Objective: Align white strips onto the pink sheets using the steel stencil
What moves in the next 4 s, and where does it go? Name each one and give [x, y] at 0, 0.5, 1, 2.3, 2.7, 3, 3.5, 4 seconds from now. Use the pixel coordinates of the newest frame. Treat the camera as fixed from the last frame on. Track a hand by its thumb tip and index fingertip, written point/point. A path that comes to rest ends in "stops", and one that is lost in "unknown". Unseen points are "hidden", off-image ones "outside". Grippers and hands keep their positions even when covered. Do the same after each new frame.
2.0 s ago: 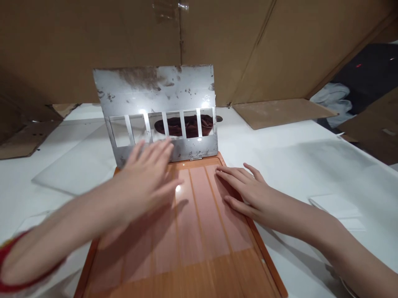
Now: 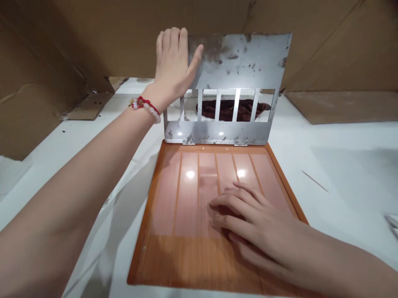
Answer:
slotted steel stencil: [220, 91] [220, 92] [220, 92] [219, 95] [223, 88] [232, 79] [252, 126] [231, 234]
left hand: [202, 50]/[191, 34] [202, 54]/[192, 34] [200, 60]/[192, 36] [202, 50]/[194, 43] [187, 21]/[192, 20] [182, 43]/outside [158, 160]/[152, 115] [115, 272]/[158, 286]
right hand: [234, 235]/[212, 233] [237, 235]/[212, 232] [217, 237]/[192, 228] [220, 215]/[201, 192] unknown

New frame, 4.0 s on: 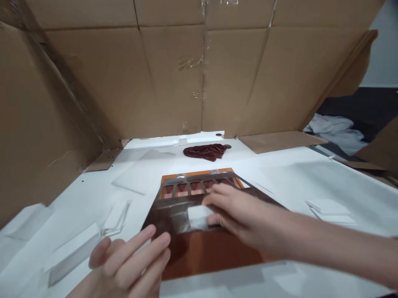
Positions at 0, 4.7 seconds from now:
right hand: [208, 211]/[210, 220] [316, 203]/[346, 190]

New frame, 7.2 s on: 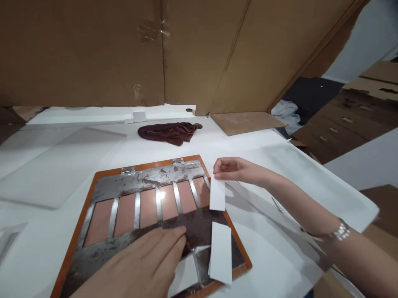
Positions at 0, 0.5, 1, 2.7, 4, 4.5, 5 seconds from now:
white strip: [218, 193] [206, 188] [207, 187] [206, 187] hidden [205, 189] [203, 193]
right hand: [212, 179]/[217, 176] [198, 180]/[201, 176] stops

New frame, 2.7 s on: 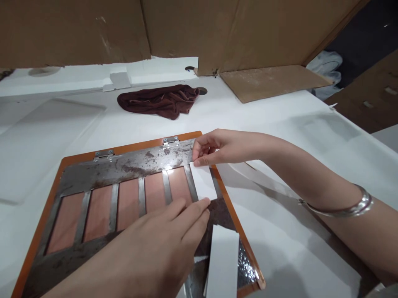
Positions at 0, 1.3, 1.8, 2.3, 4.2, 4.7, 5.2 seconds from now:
white strip: [203, 181] hidden [201, 184] [198, 190] stops
left hand: [180, 244]/[214, 217] [198, 251]/[213, 219] [194, 259]/[213, 223] [135, 273]/[170, 233] [184, 277]/[194, 232] unknown

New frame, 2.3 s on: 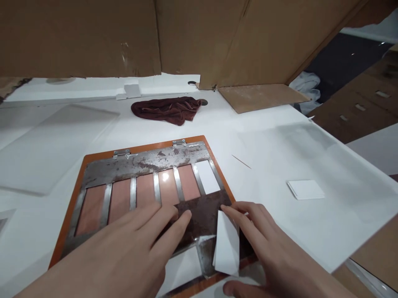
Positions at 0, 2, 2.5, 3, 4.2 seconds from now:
left hand: [154, 249]/[181, 219] [194, 256]/[200, 221] unknown
right hand: [229, 279]/[215, 209] [181, 167]/[186, 167] [181, 169]/[187, 168] [181, 169]/[187, 169] [191, 175]/[192, 183]

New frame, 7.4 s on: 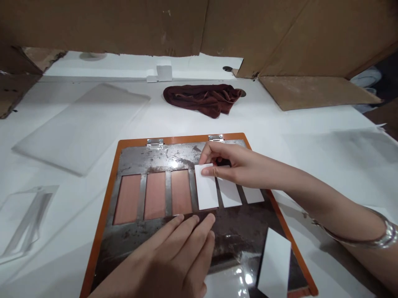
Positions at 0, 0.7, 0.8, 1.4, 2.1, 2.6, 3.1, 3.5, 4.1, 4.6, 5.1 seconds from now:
left hand: [196, 269]/[212, 234] [205, 267]/[211, 235] [210, 273]/[213, 237] [205, 273]/[212, 235] [215, 268]/[212, 231] [209, 262]/[213, 234] [212, 272]/[213, 233] [209, 273]/[215, 234] [210, 273]/[212, 234] stops
right hand: [199, 172]/[203, 168] [199, 173]/[203, 171] [199, 172]/[203, 170] [199, 174]/[203, 171] [201, 172]/[202, 172] [211, 168]/[200, 176] [219, 185]/[207, 191] [215, 184]/[209, 190] [217, 182]/[207, 186] [215, 183]/[200, 178] [223, 196]/[205, 206]

